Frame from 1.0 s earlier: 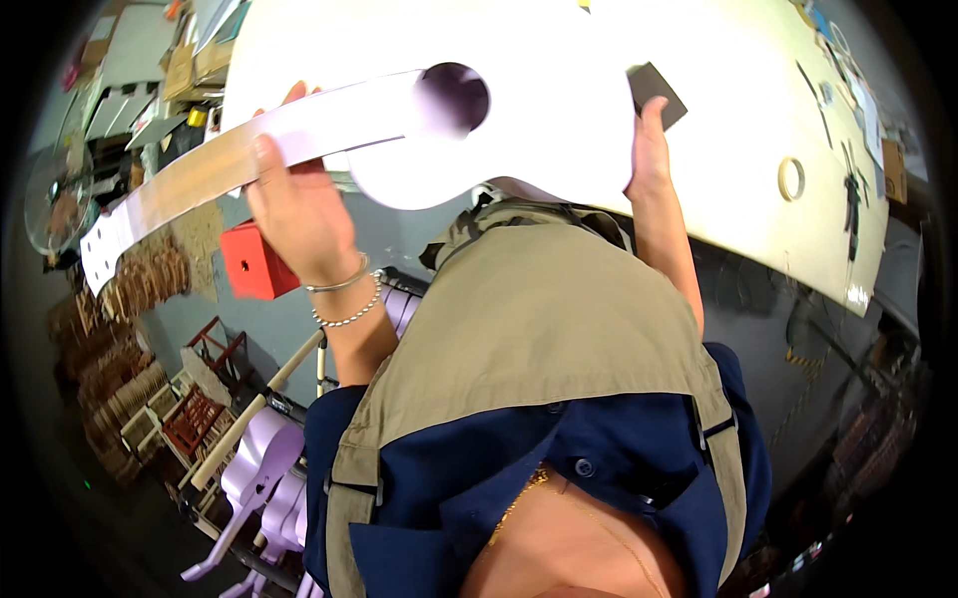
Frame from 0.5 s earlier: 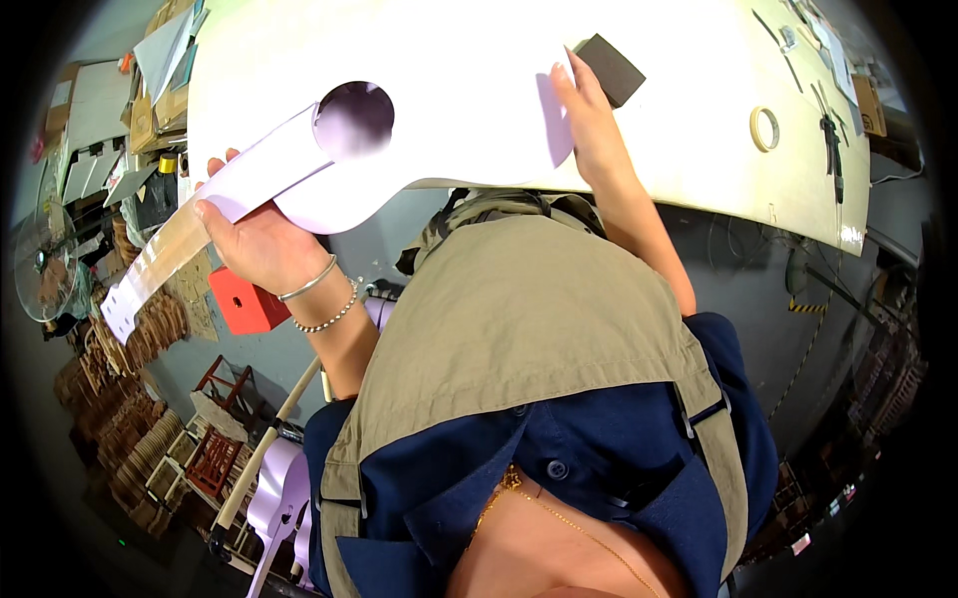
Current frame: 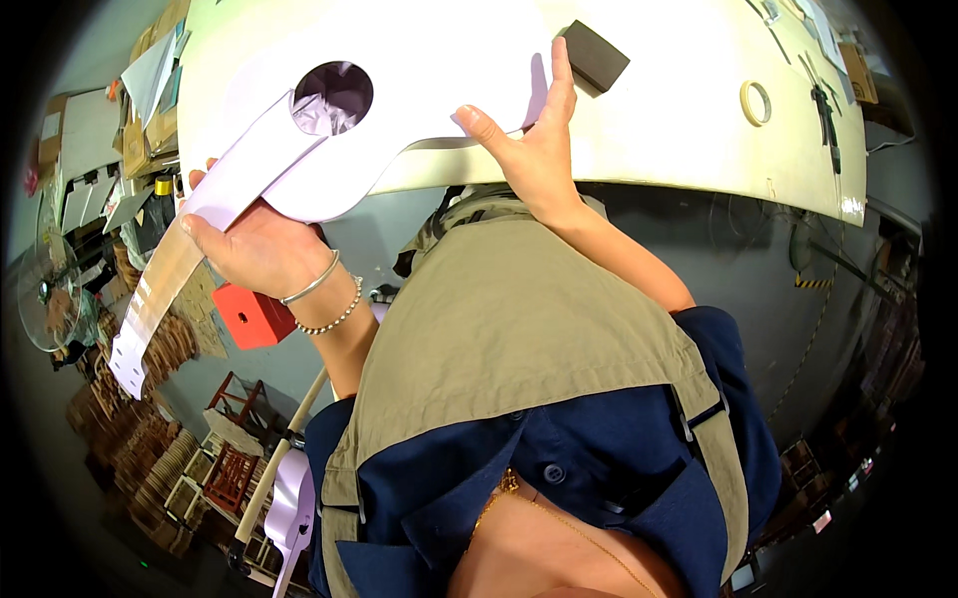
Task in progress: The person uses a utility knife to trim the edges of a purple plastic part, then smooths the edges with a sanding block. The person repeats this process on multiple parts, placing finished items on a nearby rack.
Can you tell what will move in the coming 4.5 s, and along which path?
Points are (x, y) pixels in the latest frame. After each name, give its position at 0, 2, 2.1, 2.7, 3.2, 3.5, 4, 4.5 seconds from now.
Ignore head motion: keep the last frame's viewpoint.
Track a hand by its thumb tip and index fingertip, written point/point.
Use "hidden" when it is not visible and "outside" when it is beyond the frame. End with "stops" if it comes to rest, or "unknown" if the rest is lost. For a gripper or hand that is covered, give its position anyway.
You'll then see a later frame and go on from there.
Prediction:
purple ukulele: (292, 135) (323, 212) (323, 218) (326, 198) (313, 207) (319, 166) (327, 124) (324, 169)
left hand: (184, 222)/(195, 176) (267, 256)/(279, 229) (275, 251)/(287, 224) (301, 241)/(306, 221) (222, 231)/(214, 222) (224, 187)/(200, 161) (241, 132)/(228, 94) (236, 212)/(255, 189)
right hand: (459, 114)/(563, 48) (457, 171)/(449, 55) (449, 191)/(435, 58) (472, 129)/(430, 59) (480, 148)/(493, 45) (485, 127)/(498, 23) (506, 86)/(535, 22) (538, 81)/(491, 74)

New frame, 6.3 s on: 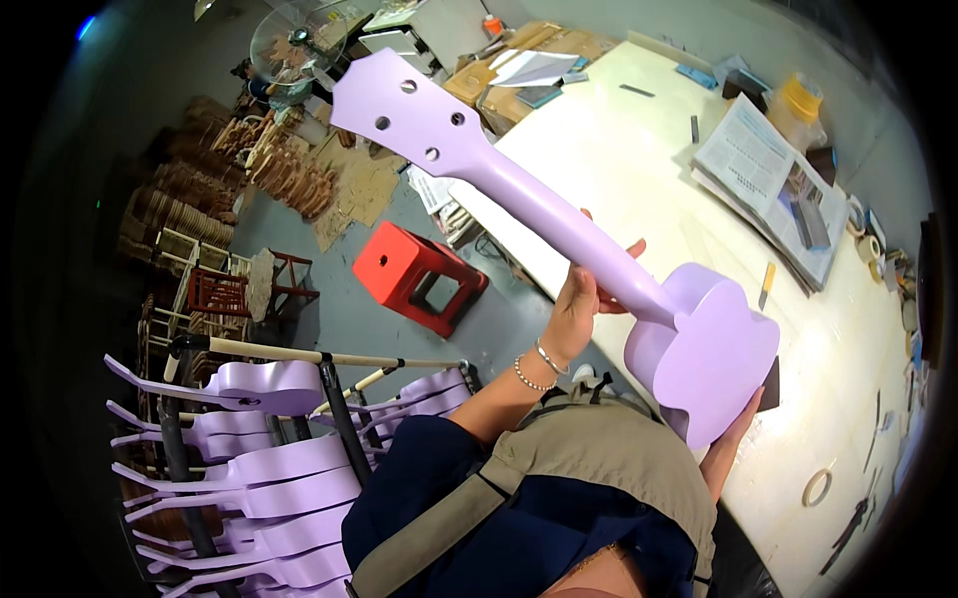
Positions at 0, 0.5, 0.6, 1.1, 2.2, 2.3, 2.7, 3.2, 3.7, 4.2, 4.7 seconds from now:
purple ukulele: (666, 311) (573, 278) (544, 255) (501, 240) (591, 254) (596, 264) (601, 259) (704, 272) (695, 263) (694, 262) (716, 254)
purple-painted tape strip: hidden hidden hidden hidden hidden hidden hidden hidden (736, 163) (731, 173) (678, 293)
left hand: (578, 264)/(579, 217) (545, 226)/(551, 207) (542, 210)/(542, 199) (505, 197)/(495, 185) (440, 168)/(461, 178) (464, 178)/(485, 188) (517, 163)/(535, 159) (728, 239)/(733, 159) (738, 145)/(723, 101) (732, 143)/(716, 99) (641, 302)/(619, 312)
right hand: (749, 389)/(738, 356) (730, 359)/(679, 353) (727, 356)/(676, 349) (721, 357)/(674, 351) (736, 360)/(715, 333) (725, 362)/(706, 339) (737, 357)/(746, 329) (668, 284)/(697, 221) (668, 255)/(700, 199) (670, 251)/(700, 199) (740, 207)/(729, 174)

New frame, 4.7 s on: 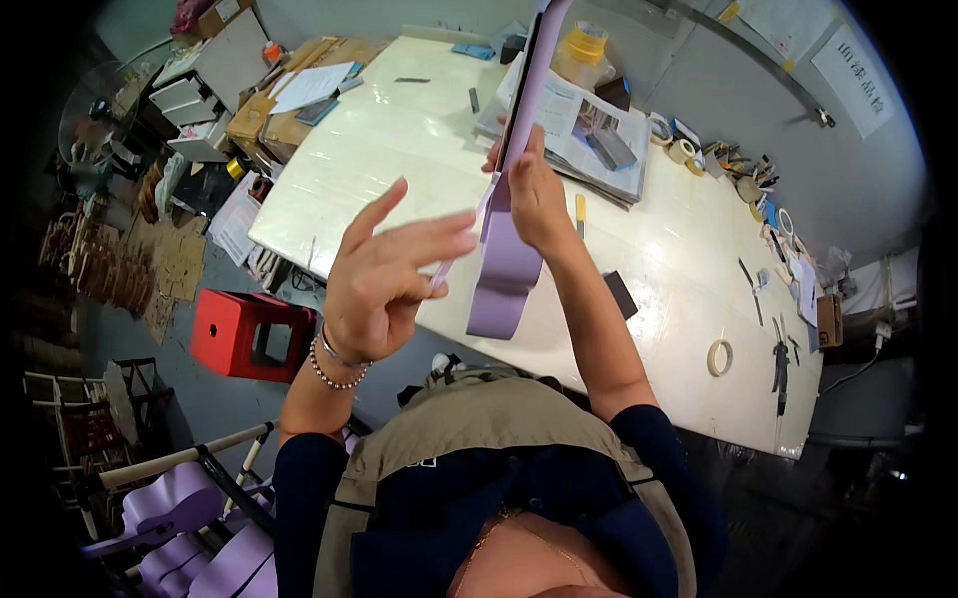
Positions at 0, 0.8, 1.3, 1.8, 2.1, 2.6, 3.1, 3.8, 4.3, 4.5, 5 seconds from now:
purple ukulele: (512, 202) (547, 219) (539, 209) (496, 221) (499, 299) (497, 312) (507, 317) (510, 303) stops
yellow-handled knife: (579, 214) (579, 214) (579, 214) (579, 214) (579, 214) (579, 214) (593, 228) (559, 280) hidden hidden hidden
purple-painted tape strip: (461, 242) (294, 263) (302, 272) (308, 279) (315, 271) (314, 254) stops
clear plastic template: (536, 231) (536, 231) (536, 231) (536, 231) (536, 231) (536, 231) (536, 231) (526, 311) stops
left hand: (441, 270)/(420, 287) (186, 309)/(193, 301) unknown
right hand: (522, 150)/(507, 126) (570, 180)/(534, 146) (575, 197)/(531, 153) (488, 188)/(512, 130) (476, 276)/(476, 241) (534, 248)/(521, 244) (592, 234)/(597, 227) (543, 298)/(541, 297) (547, 291)/(539, 284) stops

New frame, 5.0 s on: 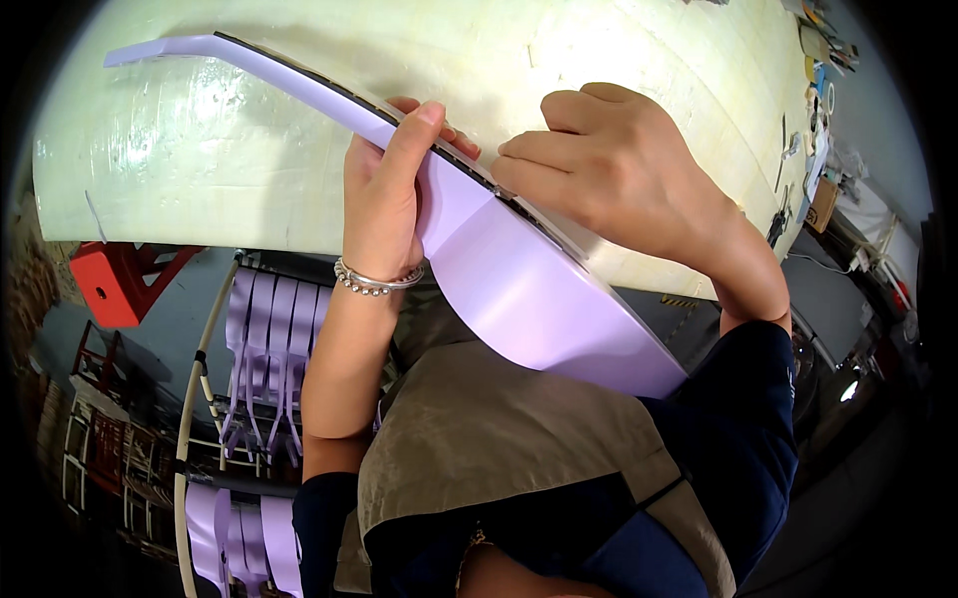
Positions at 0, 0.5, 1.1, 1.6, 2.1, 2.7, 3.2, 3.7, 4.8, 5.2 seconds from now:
purple ukulele: (461, 206) (458, 205) (458, 200) (459, 200) (466, 203) (480, 201) (483, 202) (486, 210) (478, 203) (474, 200)
yellow-handled knife: hidden hidden hidden hidden (611, 119) (577, 16) (397, 2) (230, 7) outside (418, 31)
clear plastic template: (472, 164) (472, 165) (471, 161) (474, 162) (471, 116) (505, 58) stops
left hand: (432, 102)/(430, 109) (432, 100)/(430, 109) (430, 103)/(427, 107) (432, 102)/(427, 108) (466, 128)/(426, 98) (444, 136)/(414, 95) (448, 144)/(413, 98) (456, 155)/(419, 95) (458, 157)/(420, 94) (396, 143)/(415, 95)
right hand: (551, 179)/(535, 168) (551, 175)/(529, 164) (546, 173)/(552, 169) (551, 184)/(539, 172) (575, 166)/(559, 158) (571, 20)/outside (364, 52)/(350, 45) (247, 7)/(243, 3) (325, 30)/(305, 32) (400, 67)/(377, 67)

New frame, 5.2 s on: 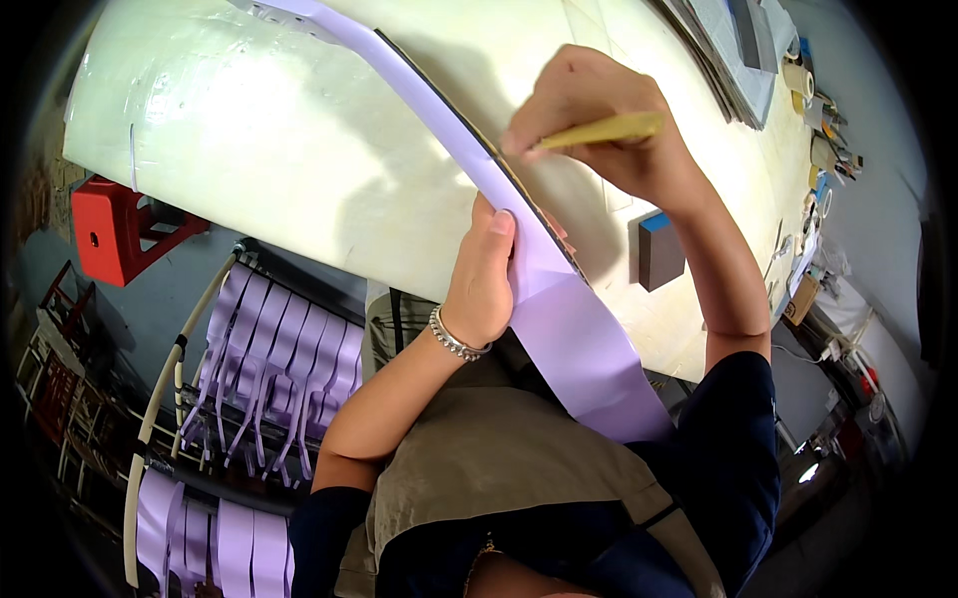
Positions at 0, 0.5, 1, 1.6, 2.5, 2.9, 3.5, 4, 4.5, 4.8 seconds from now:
dark sanding block with blue end: (660, 250) (660, 250) (660, 250) (665, 242) (668, 235) (644, 264) (623, 255) (554, 175) (437, 74) (468, 94)
yellow-handled knife: (584, 135) (622, 208) (636, 236) (646, 260) (659, 103) stops
left hand: (500, 205)/(502, 159) (489, 199)/(499, 160) (486, 199)/(496, 162) (484, 198)/(502, 160) (538, 223)/(487, 158) (493, 194)/(494, 160) (493, 191)/(496, 161) (488, 195)/(519, 176) (504, 205)/(502, 161) (506, 204)/(503, 161)
right hand: (532, 144)/(521, 140) (572, 215)/(562, 203) (596, 252)/(583, 237) (609, 270)/(598, 256) (634, 255)/(675, 192) (618, 264)/(606, 207) (593, 258)/(593, 206) (527, 137)/(526, 104) (415, 14)/(435, 19) (455, 44)/(462, 42)

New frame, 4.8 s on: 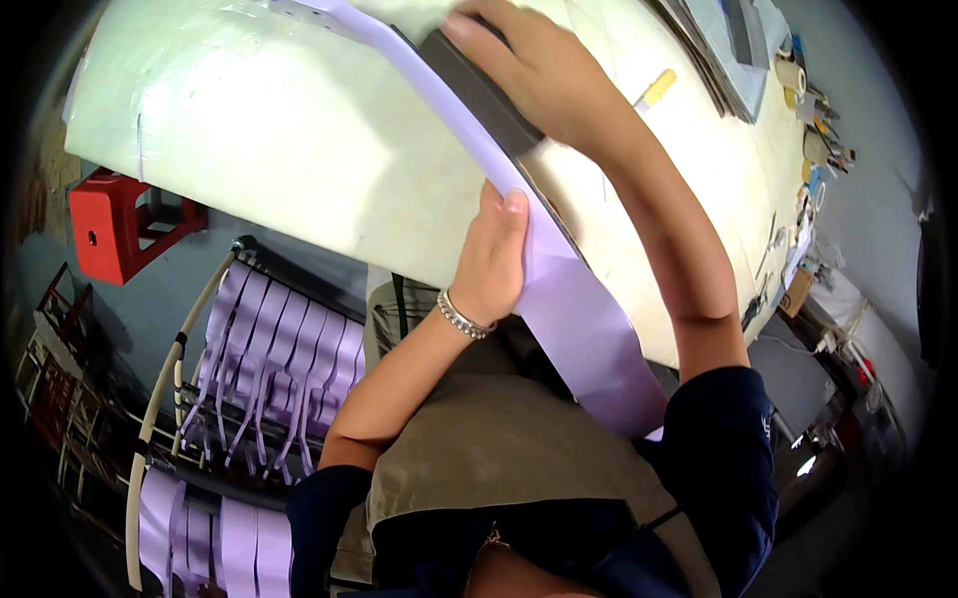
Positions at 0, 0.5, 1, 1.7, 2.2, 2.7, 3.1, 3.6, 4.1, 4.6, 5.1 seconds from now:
purple ukulele: (548, 262) (550, 263) (722, 164) (420, 84) (415, 106) (421, 102) (425, 99) (427, 102) (427, 101) (416, 90) (407, 88)
dark sanding block with blue end: (482, 87) (462, 46) (759, 246) (686, 233) stops
yellow-handled knife: (653, 93) (653, 93) (653, 93) (648, 93) (694, 110) (625, 90) (618, 79) (620, 101) (639, 173) (651, 241) (653, 279)
right hand: (468, 41)/(470, 39) outside (746, 163)/(730, 145) (625, 91)/(649, 109) (635, 97)/(634, 93) (555, 90)/(544, 73) (545, 81)/(540, 67) (547, 104)/(542, 88) (575, 157)/(568, 144) (599, 229)/(588, 214) (609, 272)/(599, 258)

